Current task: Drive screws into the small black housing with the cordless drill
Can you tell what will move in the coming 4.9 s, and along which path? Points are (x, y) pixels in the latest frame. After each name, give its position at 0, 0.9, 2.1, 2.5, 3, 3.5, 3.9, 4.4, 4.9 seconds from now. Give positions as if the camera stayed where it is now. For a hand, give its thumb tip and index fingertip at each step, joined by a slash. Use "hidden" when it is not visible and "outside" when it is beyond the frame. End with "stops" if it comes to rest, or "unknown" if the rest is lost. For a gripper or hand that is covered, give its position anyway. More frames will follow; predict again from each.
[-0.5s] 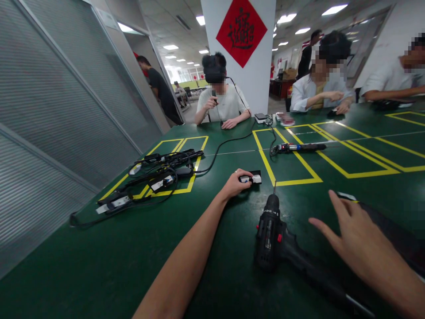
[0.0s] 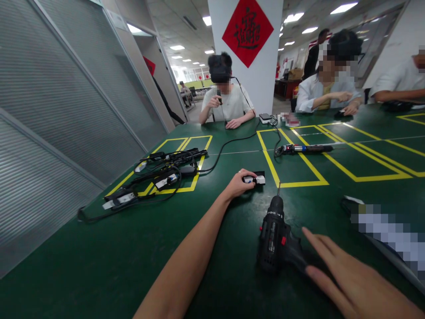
black cordless drill: (283, 245) (343, 226) (321, 232) (318, 230) (317, 229) (317, 228) (314, 229) (306, 228) (310, 226)
right hand: (313, 268)/(303, 233) (324, 221)/(311, 210) (311, 231)/(300, 237) (309, 228)/(298, 235) (308, 227)/(298, 233) (308, 227)/(299, 232) (302, 226)/(294, 231) (289, 228)/(301, 257) (297, 224)/(296, 235)

